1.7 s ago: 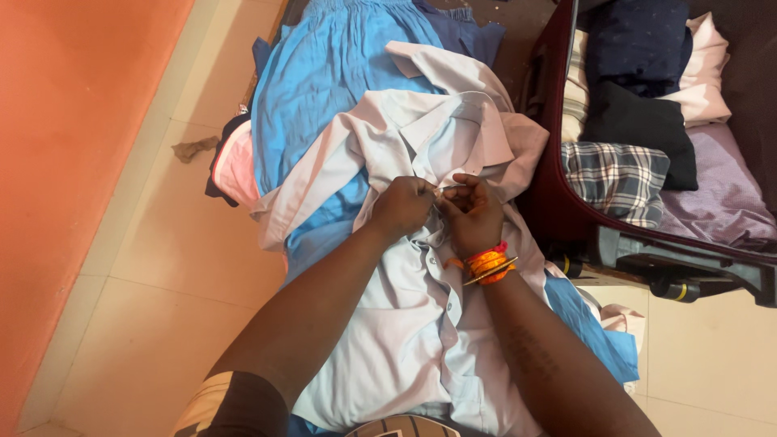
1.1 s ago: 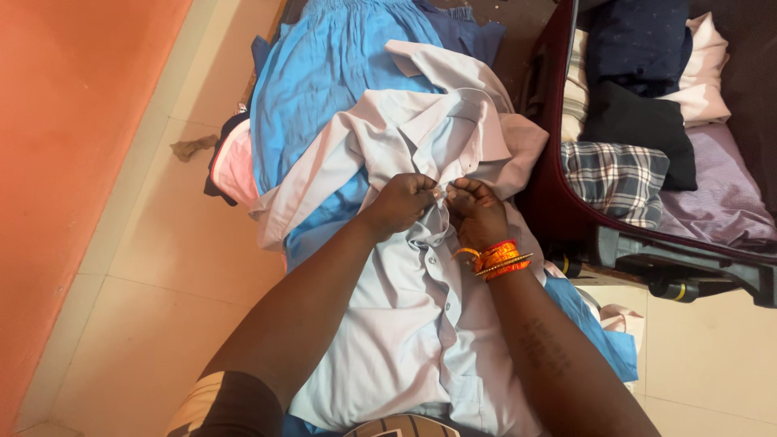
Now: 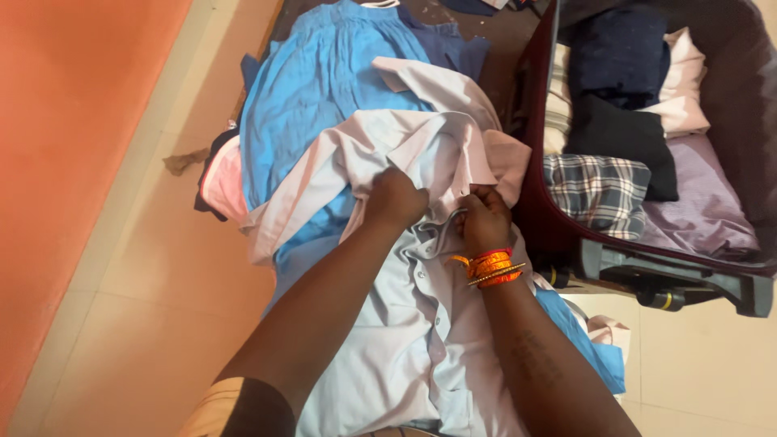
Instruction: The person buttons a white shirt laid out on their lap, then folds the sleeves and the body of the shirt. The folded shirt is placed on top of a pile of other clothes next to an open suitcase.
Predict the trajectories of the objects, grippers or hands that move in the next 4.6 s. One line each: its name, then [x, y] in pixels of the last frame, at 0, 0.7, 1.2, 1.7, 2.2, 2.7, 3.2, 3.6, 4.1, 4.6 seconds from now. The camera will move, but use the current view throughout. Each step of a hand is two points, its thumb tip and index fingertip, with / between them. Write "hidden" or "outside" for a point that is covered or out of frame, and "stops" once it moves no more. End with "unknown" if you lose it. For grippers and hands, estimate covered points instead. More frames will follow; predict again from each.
left hand: [422, 193]/[402, 190] [442, 195]/[441, 191] [436, 191]/[430, 182] [437, 197]/[438, 190] [439, 198]/[444, 193] [439, 196]/[444, 206] [439, 198]/[442, 208] [439, 201]/[443, 205] [437, 194]/[436, 194] [436, 193]/[436, 187]
right hand: [463, 197]/[467, 191] [454, 196]/[452, 194] [451, 199]/[452, 193] [456, 198]/[448, 190] [455, 202]/[453, 200] [441, 205]/[444, 202] [443, 205]/[451, 196] [454, 201]/[453, 193] [444, 200]/[441, 195] [452, 193]/[453, 192]

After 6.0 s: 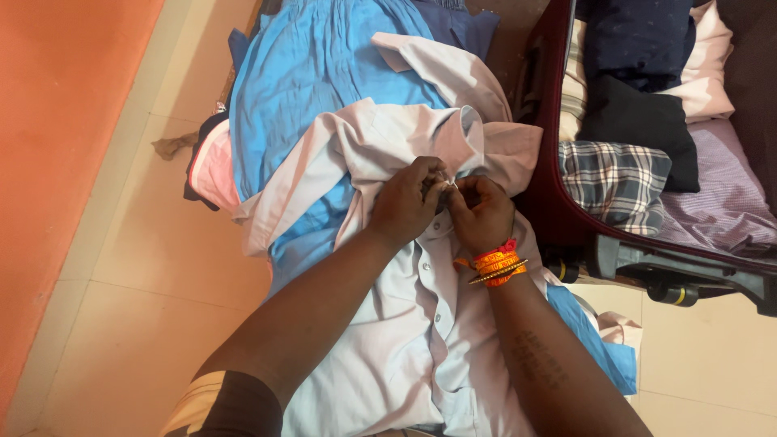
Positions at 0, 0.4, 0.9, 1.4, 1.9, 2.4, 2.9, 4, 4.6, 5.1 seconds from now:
left hand: [442, 186]/[440, 167] [443, 189]/[446, 176] [442, 192]/[445, 184] [439, 188]/[443, 181] [440, 190]/[443, 181] [439, 186]/[438, 177] [436, 187]/[437, 174] [443, 193]/[449, 173] [445, 207]/[445, 196] [428, 164]/[421, 158]
right hand: [451, 189]/[456, 188] [461, 190]/[456, 191] [454, 191]/[454, 188] [447, 196]/[450, 192] [448, 195]/[450, 189] [443, 196]/[450, 192] [451, 189]/[450, 185] [459, 189]/[449, 193] [472, 178]/[468, 176] [447, 192]/[449, 191]

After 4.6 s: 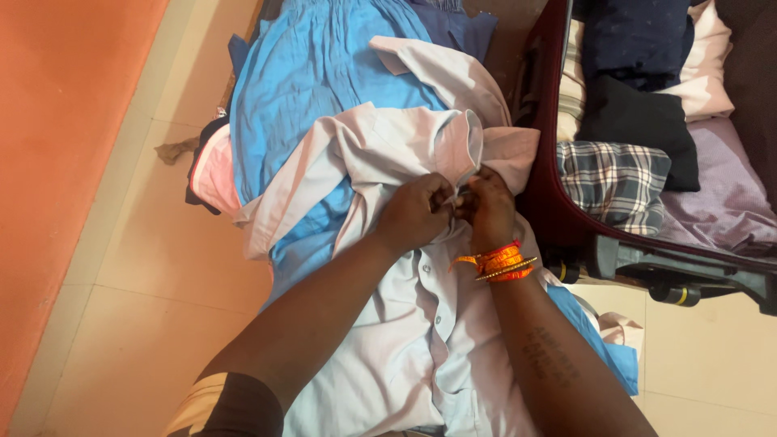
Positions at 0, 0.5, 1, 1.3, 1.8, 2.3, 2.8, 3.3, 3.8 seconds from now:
left hand: [446, 208]/[445, 197] [429, 166]/[422, 159] [435, 174]/[427, 175] [427, 161]/[412, 189] [421, 182]/[421, 187] [404, 164]/[410, 152] [434, 196]/[432, 194] [423, 177]/[425, 141] [390, 157]/[394, 136]
right hand: [473, 180]/[469, 178] [448, 193]/[450, 192] [475, 195]/[466, 179] [463, 190]/[458, 188] [486, 174]/[469, 169] [457, 190]/[463, 181] [481, 174]/[473, 176] [448, 193]/[458, 176] [469, 194]/[473, 177]

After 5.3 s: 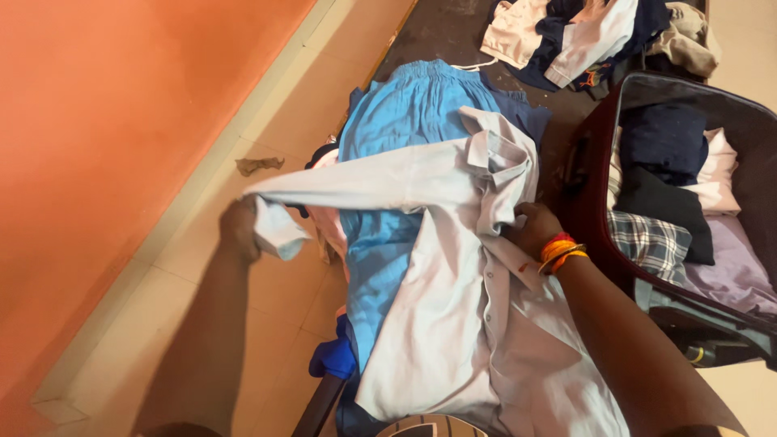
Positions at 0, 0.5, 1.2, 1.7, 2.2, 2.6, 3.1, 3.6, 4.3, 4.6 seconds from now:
white button-up shirt: [476, 277] [441, 250] [482, 258] [495, 285] [515, 282] [513, 277] [514, 283] [523, 300] stops
left hand: [251, 193]/[264, 196] [179, 155]/[215, 144] [275, 129]/[278, 141] [380, 211]/[397, 184] [462, 335]/[452, 318] [466, 364]/[445, 313] [447, 371]/[466, 354] [478, 402]/[492, 393] [464, 383]/[468, 381] [465, 382]/[468, 384]
right hand: [504, 230]/[515, 213] [502, 168]/[527, 171] [693, 153]/[695, 162] [569, 259]/[549, 247] [536, 331]/[506, 316] [498, 342]/[516, 321] [498, 361]/[495, 353] [500, 365]/[501, 343] [489, 364]/[475, 351] [486, 371]/[474, 353]

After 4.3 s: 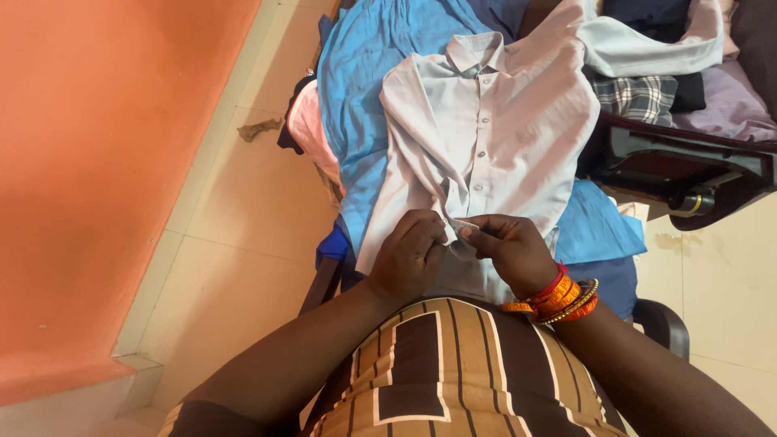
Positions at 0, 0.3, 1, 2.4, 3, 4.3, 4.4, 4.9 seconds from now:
left hand: [440, 245]/[440, 239] [441, 244]/[440, 240] [433, 253]/[459, 220] [444, 243]/[442, 223] [455, 241]/[432, 242] [452, 232]/[446, 233] [450, 231]/[446, 231] [446, 232]/[438, 232]
right hand: [465, 232]/[453, 227] [464, 240]/[454, 230] [463, 260]/[461, 252] [473, 230]/[475, 220] [473, 226]/[473, 219] [460, 229]/[454, 225] [464, 226]/[454, 223] [470, 223]/[461, 228]

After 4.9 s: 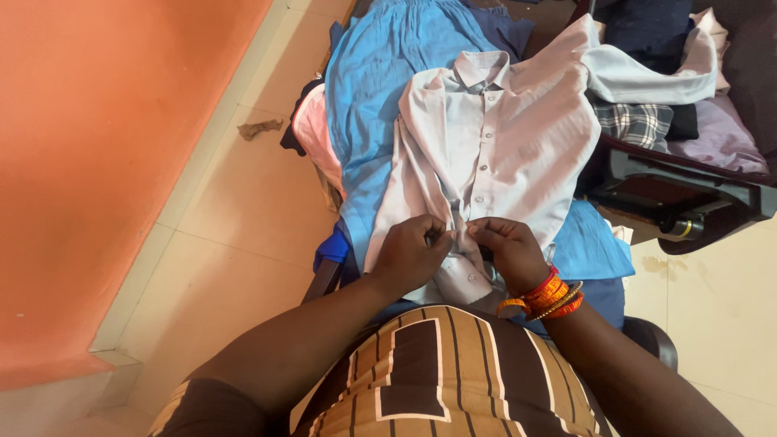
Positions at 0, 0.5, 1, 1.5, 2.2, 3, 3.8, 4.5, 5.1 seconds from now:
white button-up shirt: [484, 170] [483, 169] [485, 168] [485, 168] [485, 168] [483, 171] [478, 170] [492, 173] [506, 166]
left hand: [452, 238]/[443, 238] [450, 236]/[443, 243] [446, 241]/[447, 246] [446, 240]/[446, 248] [448, 240]/[442, 244] [457, 242]/[450, 227] [412, 241]/[399, 213] [410, 112]/[409, 122] [475, 165]/[467, 154]
right hand: [474, 231]/[465, 235] [466, 244]/[461, 237] [459, 245]/[460, 238] [455, 250]/[461, 239] [455, 250]/[462, 241] [480, 223]/[478, 224] [470, 242]/[484, 209] [466, 246]/[453, 250] [470, 273]/[489, 273]

